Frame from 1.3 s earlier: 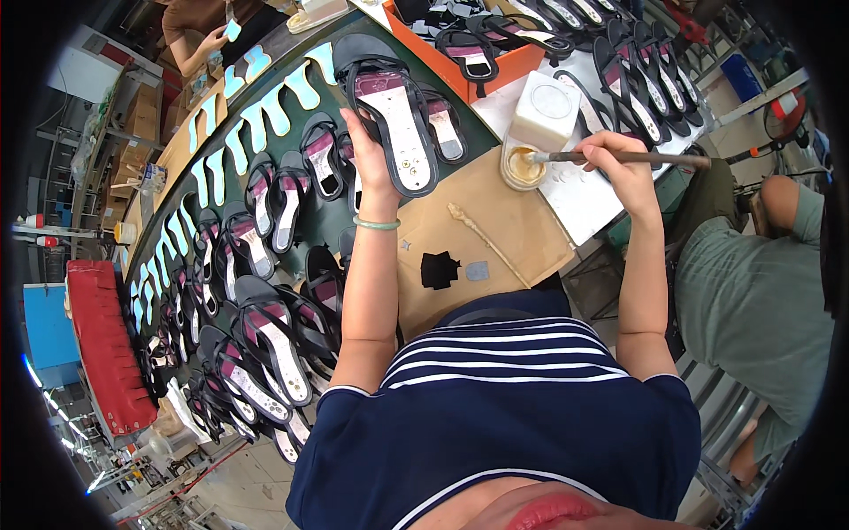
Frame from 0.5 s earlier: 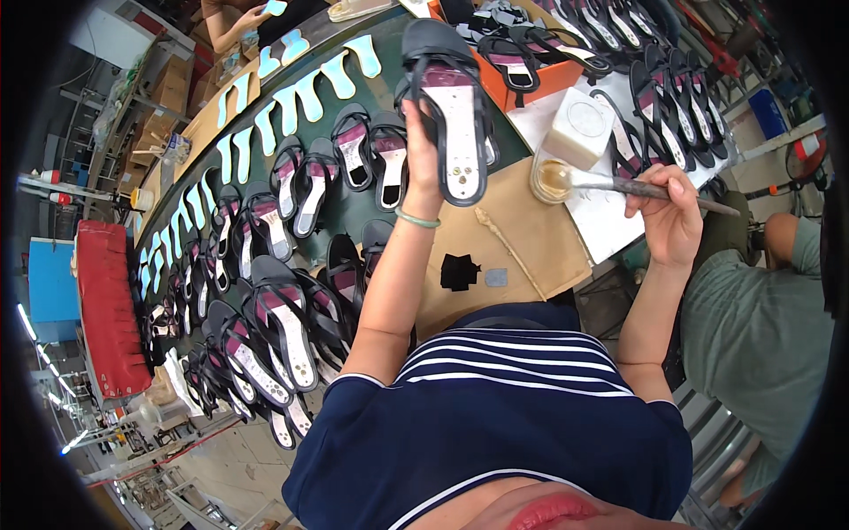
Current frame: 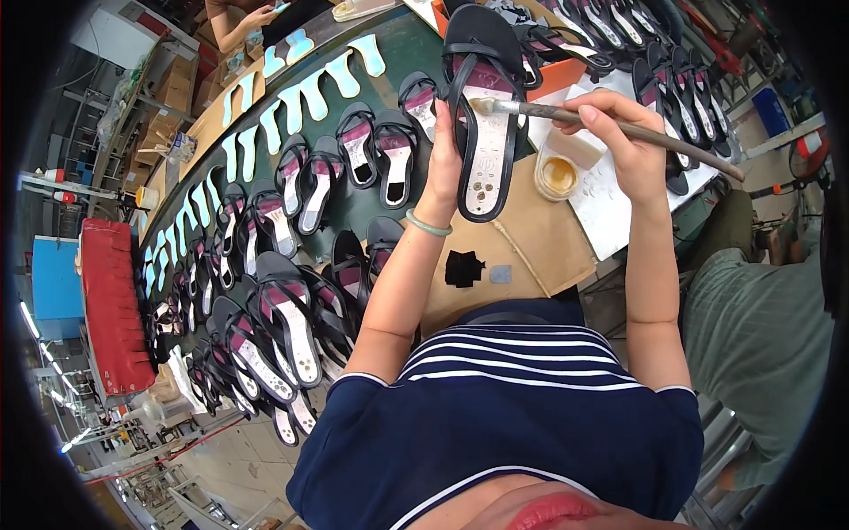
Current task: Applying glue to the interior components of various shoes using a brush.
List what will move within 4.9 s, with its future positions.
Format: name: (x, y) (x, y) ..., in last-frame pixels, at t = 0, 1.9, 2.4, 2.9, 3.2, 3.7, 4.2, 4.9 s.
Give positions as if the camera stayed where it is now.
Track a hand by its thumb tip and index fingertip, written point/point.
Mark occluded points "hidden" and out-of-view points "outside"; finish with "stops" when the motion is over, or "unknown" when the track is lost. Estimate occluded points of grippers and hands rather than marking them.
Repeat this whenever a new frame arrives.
black thong sandal with white and purple insole: (486, 115) (566, 192) (547, 209) (529, 206) (526, 209) (519, 221) (517, 218) (503, 95)
long-handled glue brush: (610, 126) (591, 142) (604, 154) (638, 175) (645, 191) (661, 195) (662, 195) (623, 194)
left hand: (435, 101)/(497, 105) (569, 150)/(583, 158) (558, 168)/(569, 179) (547, 157)/(543, 190) (544, 158)/(543, 192) (550, 172)/(542, 189) (551, 176)/(555, 185) (460, 82)/(507, 82)
right hand: (586, 108)/(570, 106) (582, 166)/(564, 163) (588, 171)/(577, 172) (621, 194)/(610, 192) (632, 203)/(624, 204) (642, 215)/(630, 212) (626, 228)/(613, 228) (592, 164)/(592, 151)

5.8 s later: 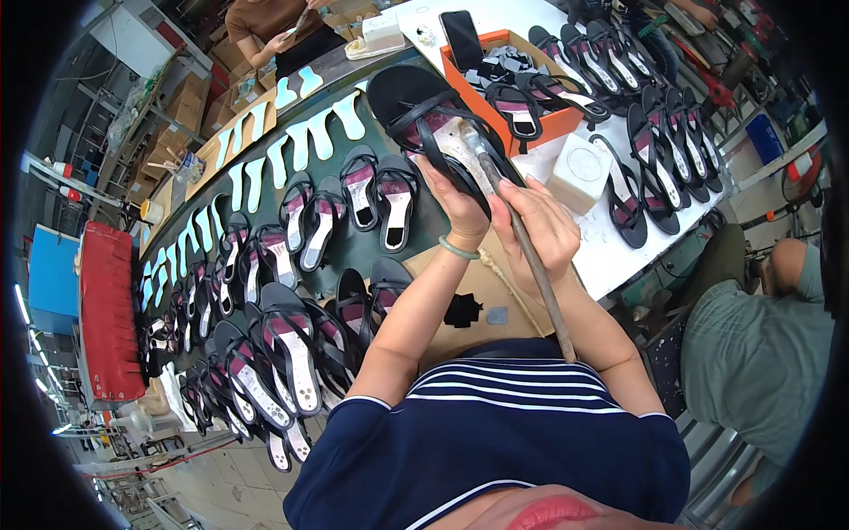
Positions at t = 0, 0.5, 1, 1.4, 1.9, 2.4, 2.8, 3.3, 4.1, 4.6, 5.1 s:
black thong sandal with white and purple insole: (446, 138) (439, 142) (449, 148) (460, 152) (479, 142) (492, 151) (499, 154) (506, 155) (469, 172) (482, 182) (482, 181)
long-handled glue brush: (520, 233) (544, 259) (688, 230) (616, 224) (558, 214) (593, 222) (599, 223) (608, 223) (654, 233) (551, 223) (544, 229)
left hand: (423, 170)/(431, 140) (416, 172)/(417, 142) (407, 155)/(455, 135) (423, 157)/(462, 134) (456, 156)/(464, 138) (461, 166)/(456, 147) (461, 168)/(464, 156) (447, 156)/(467, 157) (395, 162)/(487, 142) (409, 162)/(490, 151) (413, 165)/(493, 155)
right hand: (492, 201)/(506, 188) (515, 215)/(523, 210) (758, 235)/(719, 240) (609, 174)/(595, 183) (508, 219)/(533, 172) (541, 226)/(559, 170) (549, 233)/(561, 179) (558, 233)/(571, 181) (735, 222)/(663, 190) (524, 203)/(519, 188) (512, 200)/(515, 191)

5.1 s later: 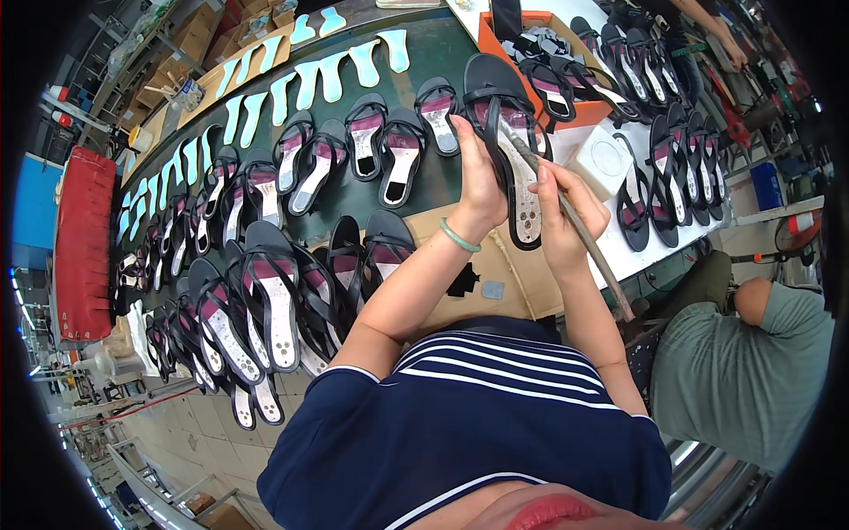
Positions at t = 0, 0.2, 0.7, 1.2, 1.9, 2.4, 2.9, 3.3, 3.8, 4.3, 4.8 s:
black thong sandal with white and purple insole: (512, 150) (512, 152) (515, 153) (519, 155) (508, 149) (509, 140) (498, 133) (491, 127) (487, 123) (480, 122) (487, 128)
long-handled glue brush: (568, 212) (570, 208) (578, 187) (598, 160) (624, 188) (593, 200) (552, 206) (540, 209) (529, 206) (537, 215) (574, 221)
left hand: (444, 117)/(528, 126) (444, 118)/(526, 131) (453, 117)/(530, 130) (459, 117)/(542, 130) (440, 110)/(526, 120) (446, 106)/(520, 108) (438, 109)/(509, 103) (436, 115)/(501, 105) (437, 118)/(502, 111) stops
right hand: (542, 175)/(546, 167) (539, 172)/(543, 161) (548, 162)/(548, 149) (563, 146)/(558, 132) (587, 166)/(586, 162) (559, 177)/(564, 162) (534, 174)/(545, 156) (524, 173)/(539, 158) (514, 165)/(531, 157) (513, 163)/(531, 159) (540, 171)/(545, 170)

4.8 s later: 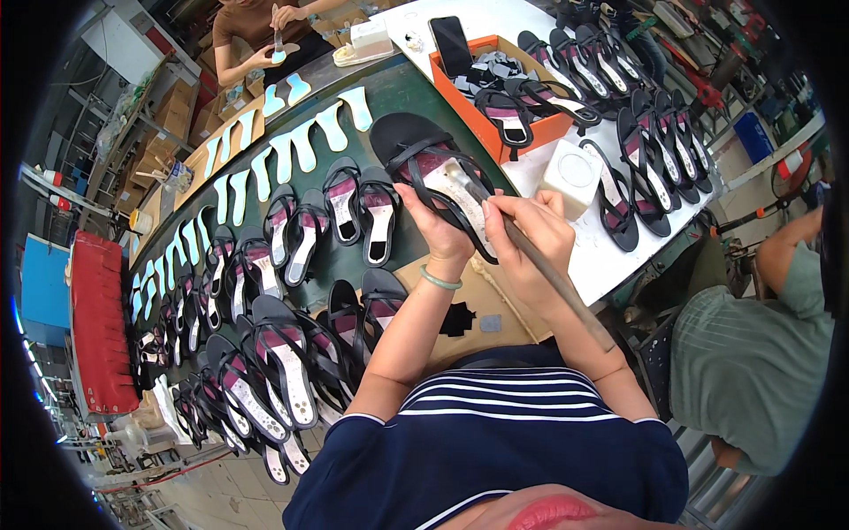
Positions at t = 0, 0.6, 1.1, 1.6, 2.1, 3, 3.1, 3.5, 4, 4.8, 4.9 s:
black thong sandal with white and purple insole: (439, 179) (438, 177) (436, 177) (435, 180) (437, 179) (450, 184) (452, 182) (460, 171) (428, 131) (465, 84) (473, 82)
long-handled glue brush: (532, 253) (502, 239) (508, 243) (529, 244) (505, 244) (716, 198) (709, 209) (693, 237) (677, 268) (684, 267) (686, 270)
left hand: (389, 185)/(454, 162) (393, 182)/(452, 160) (397, 186)/(452, 164) (394, 187)/(448, 159) (395, 190)/(449, 166) (387, 179)/(451, 149) (389, 176)/(452, 149) (404, 151)/(459, 141) (387, 120)/(436, 113) (433, 63)/(475, 74) (441, 58)/(478, 78)
right hand: (489, 213)/(493, 211) (471, 209)/(483, 194) (473, 207)/(486, 199) (484, 205)/(496, 197) (475, 205)/(485, 197) (742, 227)/(732, 209) (732, 233)/(723, 212) (717, 262)/(708, 245) (708, 252)/(689, 268) (704, 238)/(684, 246) (706, 240)/(685, 248)

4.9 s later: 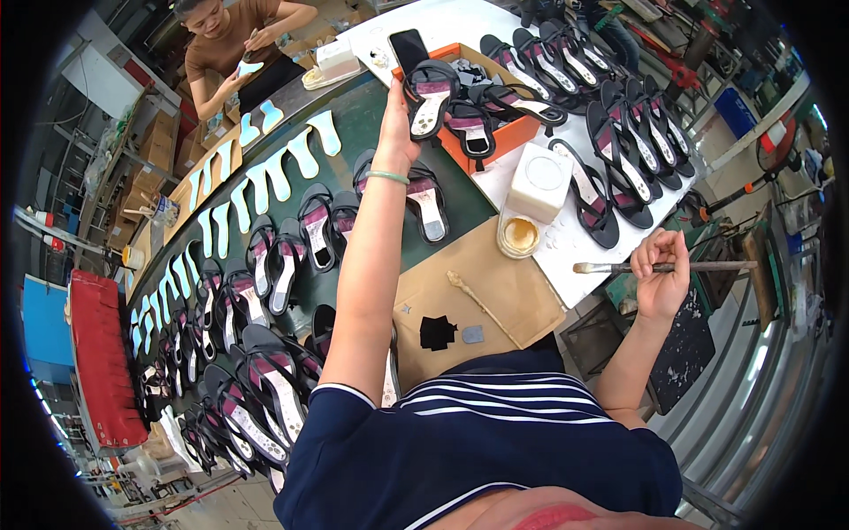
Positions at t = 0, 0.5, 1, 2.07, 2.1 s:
black thong sandal with white and purple insole: (430, 97) (446, 101) (463, 95) (487, 102) (487, 102)
long-handled glue brush: (663, 268) (667, 271) hidden (641, 268) (638, 265)
left hand: (394, 78)/(435, 92) (411, 79)/(445, 101) (429, 71)/(468, 78) (456, 122)/(460, 121) (470, 132)/(476, 131)

